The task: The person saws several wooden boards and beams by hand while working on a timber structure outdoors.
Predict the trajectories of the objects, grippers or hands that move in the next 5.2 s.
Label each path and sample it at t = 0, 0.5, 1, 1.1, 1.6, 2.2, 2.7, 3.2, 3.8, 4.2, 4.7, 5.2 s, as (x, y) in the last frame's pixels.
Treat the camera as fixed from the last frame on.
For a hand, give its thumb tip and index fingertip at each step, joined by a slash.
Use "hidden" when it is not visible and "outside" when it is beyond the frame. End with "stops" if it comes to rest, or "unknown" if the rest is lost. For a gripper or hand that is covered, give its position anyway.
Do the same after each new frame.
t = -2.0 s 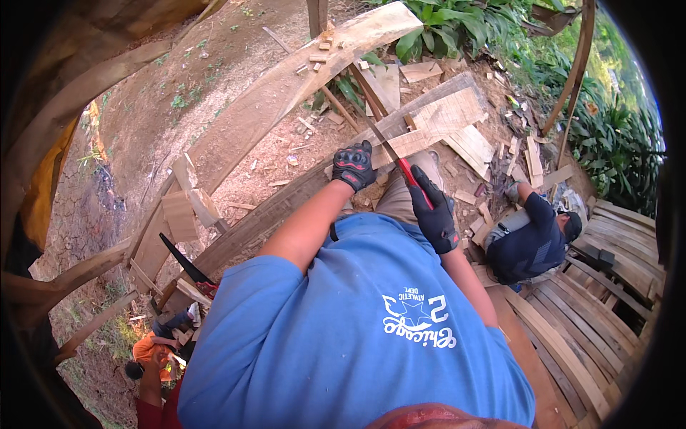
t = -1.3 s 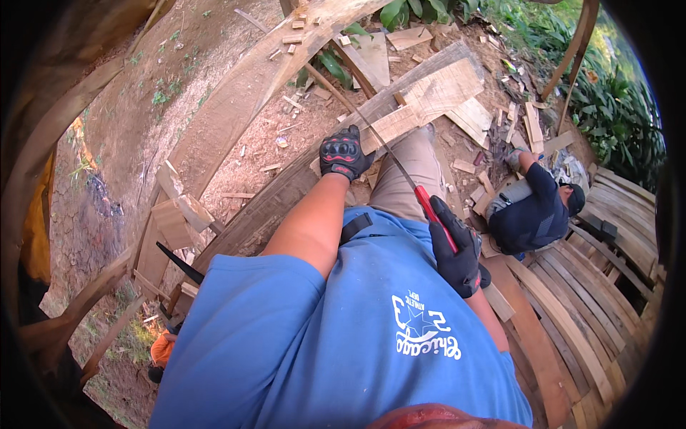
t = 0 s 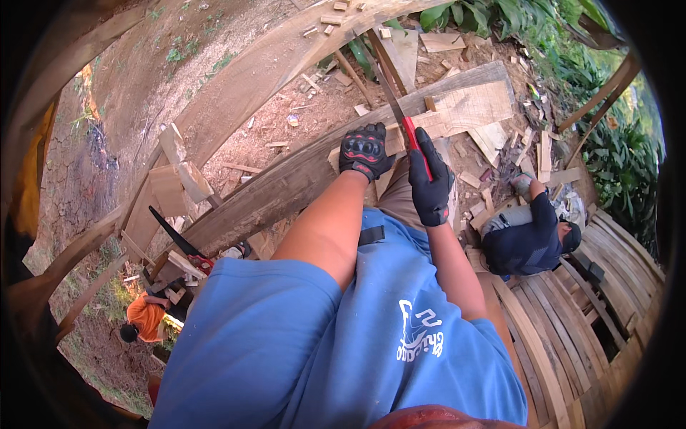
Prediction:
hand saw with red handle: (399, 112) (396, 127) (406, 150) (420, 179) (437, 211) (399, 137) (425, 175) (422, 174) (412, 151) (405, 132) (421, 144) (424, 153)
right hand: (415, 153)/(419, 132) (417, 168)/(419, 146) (425, 199)/(428, 175) (436, 232)/(439, 208) (457, 274)/(463, 246) (411, 175)/(413, 146) (450, 227)/(452, 199) (443, 223)/(446, 197) (433, 190)/(430, 165) (438, 174)/(435, 151) (449, 184)/(448, 157) (454, 194)/(450, 169)

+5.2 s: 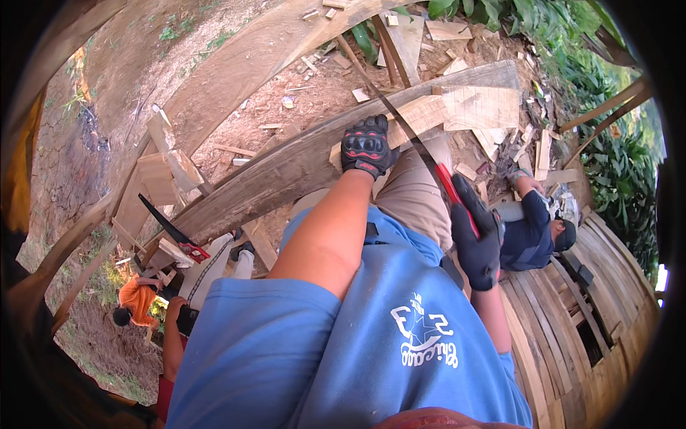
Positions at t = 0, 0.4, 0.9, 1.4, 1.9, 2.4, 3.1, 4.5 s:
hand saw with red handle: (429, 160) (397, 117) (437, 178) (426, 157) (395, 109) (419, 160) (413, 134) (393, 104)
right hand: (456, 206)/(455, 179) (419, 153)/(417, 129) (460, 223)/(459, 196) (449, 205)/(451, 177) (411, 148)/(410, 124) (436, 204)/(437, 177) (446, 177)/(446, 155) (422, 136)/(419, 118)

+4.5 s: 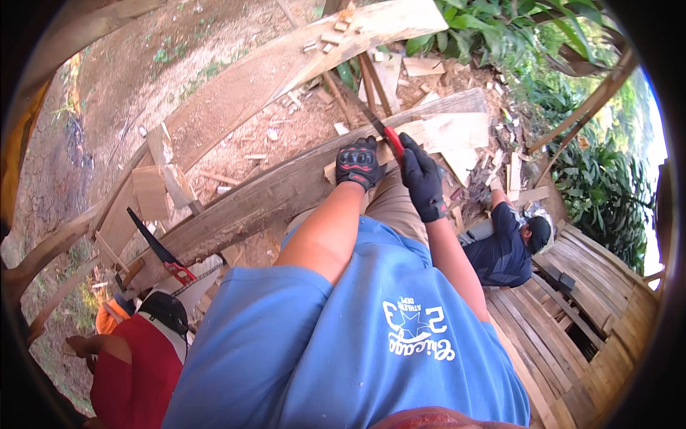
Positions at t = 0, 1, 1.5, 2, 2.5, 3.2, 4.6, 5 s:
hand saw with red handle: (381, 128) (376, 175) (368, 163) (373, 157) (377, 152) (332, 115) (349, 140) (346, 132)
short pale wooden block: (384, 150) (349, 150) stops
left hand: (386, 164)/(370, 143) (335, 131)/(326, 135) (327, 134)/(325, 145) stops
right hand: (406, 153)/(402, 140) (406, 211)/(410, 187) (399, 212)/(402, 182) (412, 200)/(402, 165) (419, 194)/(404, 160) (358, 128)/(360, 119) (375, 169)/(374, 147) (377, 159)/(374, 140)

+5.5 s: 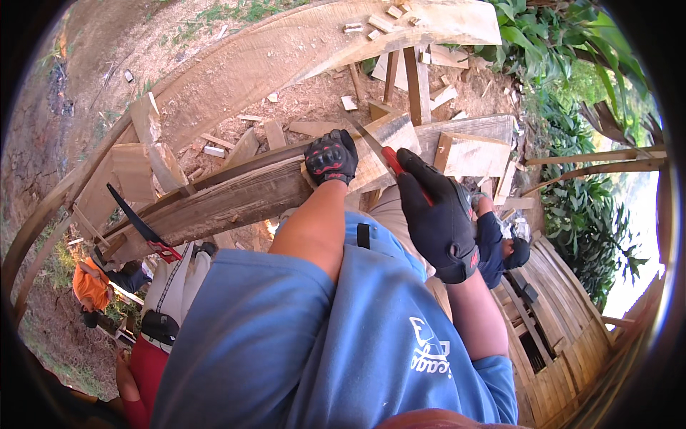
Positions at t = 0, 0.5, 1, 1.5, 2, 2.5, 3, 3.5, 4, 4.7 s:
hand saw with red handle: (381, 151) (390, 177) (424, 237) (388, 152) (360, 127) (400, 187) (412, 228) (412, 210) (380, 142) (374, 145)
right hand: (408, 178)/(405, 156) (411, 215)/(409, 188) (453, 290)/(452, 262) (420, 177)/(419, 151) (383, 151)/(383, 132) (428, 227)/(425, 204) (446, 271)/(448, 240) (455, 267)/(452, 233) (397, 168)/(405, 143) (399, 168)/(403, 140)

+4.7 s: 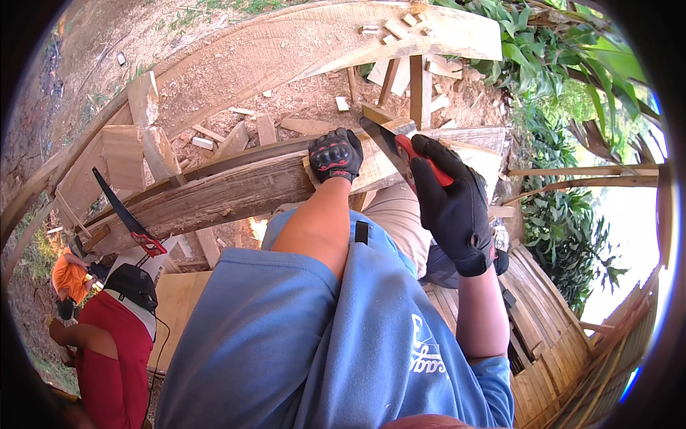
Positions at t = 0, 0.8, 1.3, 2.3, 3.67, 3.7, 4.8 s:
hand saw with red handle: (392, 146) (368, 123) (367, 122) (362, 117) (387, 162) (388, 163) (408, 210)
left hand: (349, 133)/(343, 141) (351, 135)/(344, 140) (352, 135)/(346, 139) (353, 136)/(345, 139) (338, 133)/(330, 142) stops
right hand: (416, 169)/(419, 143) (384, 124)/(386, 120) (377, 119)/(380, 113) (373, 118)/(377, 120) (393, 218)/(399, 191) (396, 222)/(401, 195) (411, 247)/(416, 221)

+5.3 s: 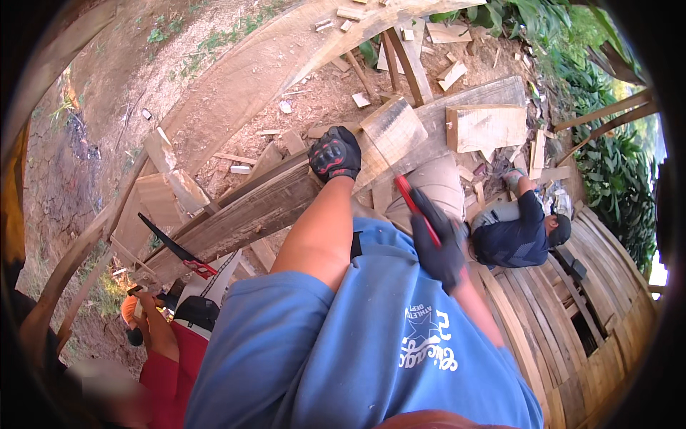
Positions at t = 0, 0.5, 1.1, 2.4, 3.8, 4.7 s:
hand saw with red handle: (394, 176) (377, 149) (371, 139) (399, 184) (390, 193) (378, 159)
short pale wooden block: (374, 145) (374, 142) (371, 142) (376, 136) (382, 162) (377, 162)
left hand: (342, 130)/(337, 139) (345, 131)/(342, 142) (345, 129)/(341, 136) (356, 161)/(346, 131) (374, 183)/(362, 159) (373, 181)/(362, 159)
right hand: (415, 218)/(413, 191) (400, 195)/(397, 166) (392, 174)/(391, 147) (423, 220)/(424, 192) (408, 234)/(408, 205) (402, 191)/(401, 169)

